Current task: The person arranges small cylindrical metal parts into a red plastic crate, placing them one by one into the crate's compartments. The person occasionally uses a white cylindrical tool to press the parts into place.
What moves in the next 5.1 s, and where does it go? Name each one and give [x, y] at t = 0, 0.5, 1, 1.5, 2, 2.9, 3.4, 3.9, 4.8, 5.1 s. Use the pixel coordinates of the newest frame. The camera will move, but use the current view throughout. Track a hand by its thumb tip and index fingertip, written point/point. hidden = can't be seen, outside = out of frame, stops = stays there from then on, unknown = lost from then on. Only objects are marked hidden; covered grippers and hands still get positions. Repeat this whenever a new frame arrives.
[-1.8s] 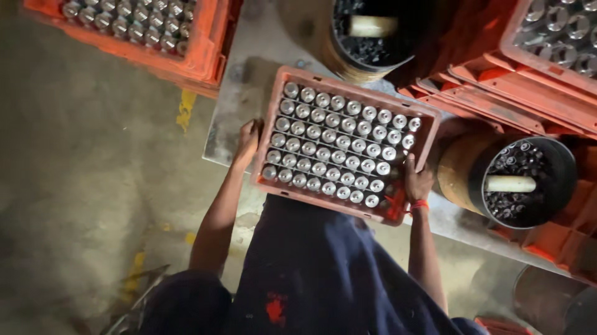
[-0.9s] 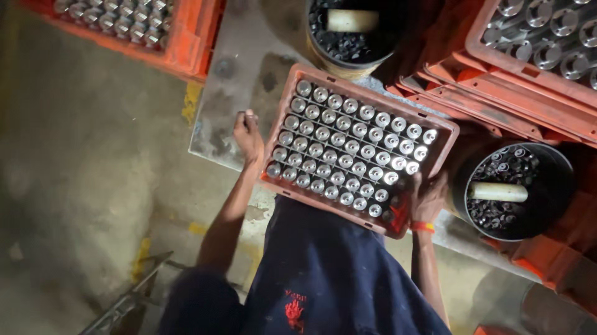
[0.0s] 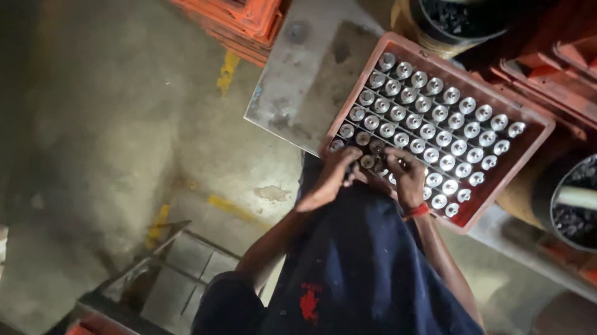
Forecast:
a few small black caps: [350, 171] [338, 162] [380, 180] [346, 175] [365, 179] [380, 186] [363, 179] [388, 194] [383, 190] [390, 199]
left hand: [355, 152]/[360, 157] [345, 144]/[349, 151] [382, 158]/[390, 154] [349, 158]/[354, 158] [374, 168]/[379, 164] [385, 177]/[388, 165] [368, 158]/[371, 167] [398, 180]/[406, 177] [389, 175]/[393, 181] [400, 181]/[400, 182]
right hand: [385, 163]/[384, 156] [357, 167]/[357, 159] [390, 171]/[387, 163] [379, 168]/[381, 163] [385, 177]/[384, 163] [392, 176]/[384, 176] [396, 187]/[399, 178] [401, 191]/[398, 183] [410, 195]/[419, 183] [414, 195]/[415, 186]

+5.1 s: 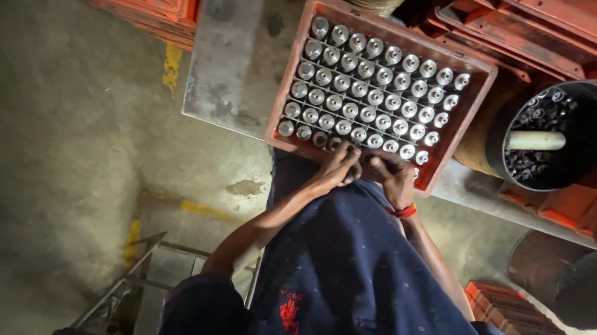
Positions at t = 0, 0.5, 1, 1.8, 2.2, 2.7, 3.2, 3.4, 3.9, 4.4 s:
a few small black caps: [352, 170] [337, 164] [350, 164] [364, 173] [324, 159] [333, 158] hidden hidden hidden hidden
left hand: [358, 150]/[359, 151] [346, 147]/[348, 152] [359, 150]/[365, 150] [374, 164]/[378, 158] [331, 141]/[335, 143] [339, 138]/[341, 140] [347, 26]/[345, 14] outside outside outside
right hand: [374, 162]/[374, 153] [379, 167]/[380, 156] [396, 171]/[401, 164] [376, 174]/[377, 164] [411, 182]/[411, 175] [405, 178]/[402, 168] [414, 137]/[434, 119] [409, 136]/[428, 117] stops

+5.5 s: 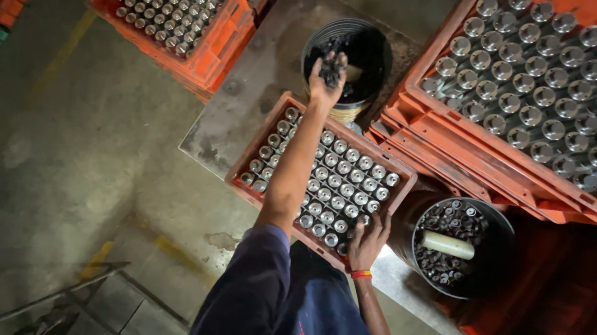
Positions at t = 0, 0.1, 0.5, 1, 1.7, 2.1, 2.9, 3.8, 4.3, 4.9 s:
handful of small black caps: [331, 71] [332, 74] [331, 74] [286, 221] [248, 186] [241, 193] [258, 203] [272, 212] [297, 213] [282, 219]
left hand: [320, 47]/[334, 41] [323, 47]/[335, 42] [319, 51]/[332, 44] [280, 203]/[286, 204] [246, 171]/[261, 171] [241, 176]/[248, 181] [261, 187]/[268, 195] [276, 196]/[283, 203] [302, 209]/[311, 206] [287, 199]/[299, 206]
right hand: [360, 223]/[374, 213] [360, 222]/[374, 213] [360, 221]/[374, 212] [313, 234]/[320, 215] [302, 200]/[301, 189] [265, 202]/[279, 187] [285, 206]/[289, 192] [295, 214]/[299, 202] [301, 221]/[309, 212] [301, 227]/[305, 210]

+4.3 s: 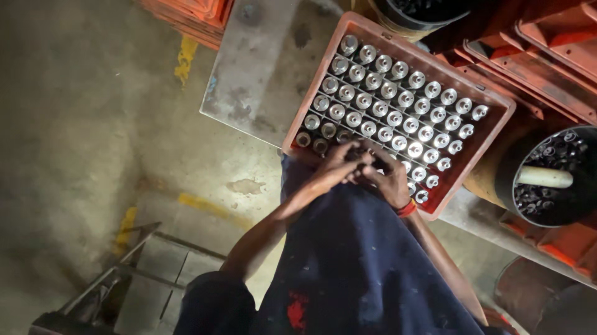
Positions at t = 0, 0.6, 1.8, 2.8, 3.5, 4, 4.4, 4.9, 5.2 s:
handful of small black caps: [354, 158] [337, 167] [374, 179] [384, 174] [361, 170] [386, 180] [367, 175] [355, 167] [346, 159]
left hand: [362, 154]/[367, 147] [341, 144]/[353, 149] [386, 167]/[390, 163] [390, 160]/[390, 152] [371, 161]/[372, 167] [396, 171]/[401, 163] [375, 159]/[382, 163] [363, 155]/[373, 154] [355, 145]/[360, 143]
right hand: [362, 166]/[367, 154] [363, 172]/[367, 154] [384, 177]/[379, 170] [399, 169]/[395, 160] [413, 179]/[405, 172] [400, 178]/[402, 165] [425, 189]/[428, 178] [426, 178]/[432, 172] [354, 157]/[353, 148]

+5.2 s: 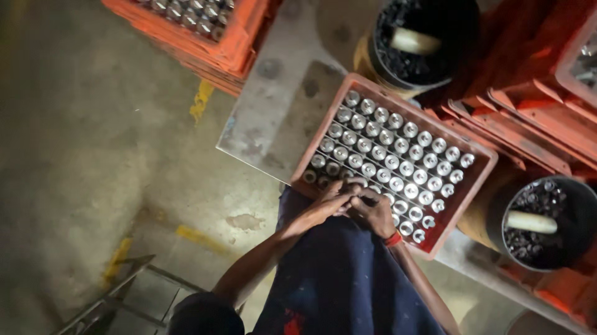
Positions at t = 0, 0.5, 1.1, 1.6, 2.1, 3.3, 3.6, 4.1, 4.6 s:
handful of small black caps: [347, 200] [316, 177] [314, 173] [318, 167] [325, 165] [345, 176] [330, 168] hidden hidden
left hand: [356, 187]/[360, 185] [317, 155]/[319, 166] [317, 154]/[325, 155] [329, 158]/[329, 160] [327, 151]/[334, 148] [346, 161]/[351, 152] [332, 149]/[337, 150] [332, 150]/[339, 148] [338, 171]/[341, 175]
right hand: [355, 198]/[354, 190] [359, 154]/[359, 147] [344, 162]/[341, 149] [358, 153]/[357, 144] [353, 146]/[354, 132] [361, 166]/[357, 162] [379, 120]/[379, 114] [374, 118]/[377, 106] [363, 174]/[365, 165]

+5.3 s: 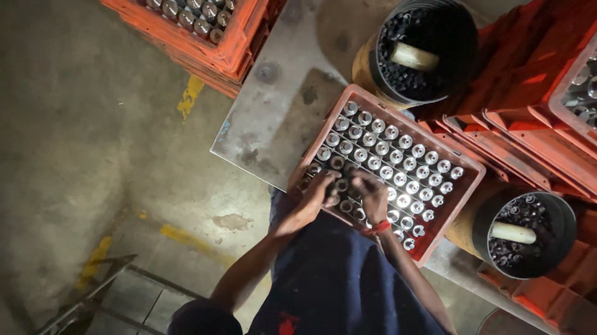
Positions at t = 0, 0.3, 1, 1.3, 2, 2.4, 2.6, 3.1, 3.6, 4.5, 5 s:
handful of small black caps: hidden hidden hidden hidden hidden hidden hidden [414, 109] [336, 196] [333, 187] [328, 196]
left hand: [333, 179]/[337, 177] [326, 175]/[328, 175] [328, 168]/[335, 172] [324, 162]/[325, 164] [333, 137]/[318, 140] [325, 133]/[313, 131] [314, 134]/[309, 130] [321, 160]/[326, 159] [342, 175]/[353, 180] [334, 175]/[344, 171] [325, 183]/[334, 190]
right hand: [353, 181]/[354, 173] [362, 161]/[360, 155] [374, 151]/[374, 144] [368, 150]/[365, 139] [385, 78]/[385, 71] [382, 90]/[379, 83] [389, 79]/[388, 74] [423, 87]/[411, 95] [350, 180]/[350, 175] [364, 162]/[365, 154] [374, 192]/[374, 184]

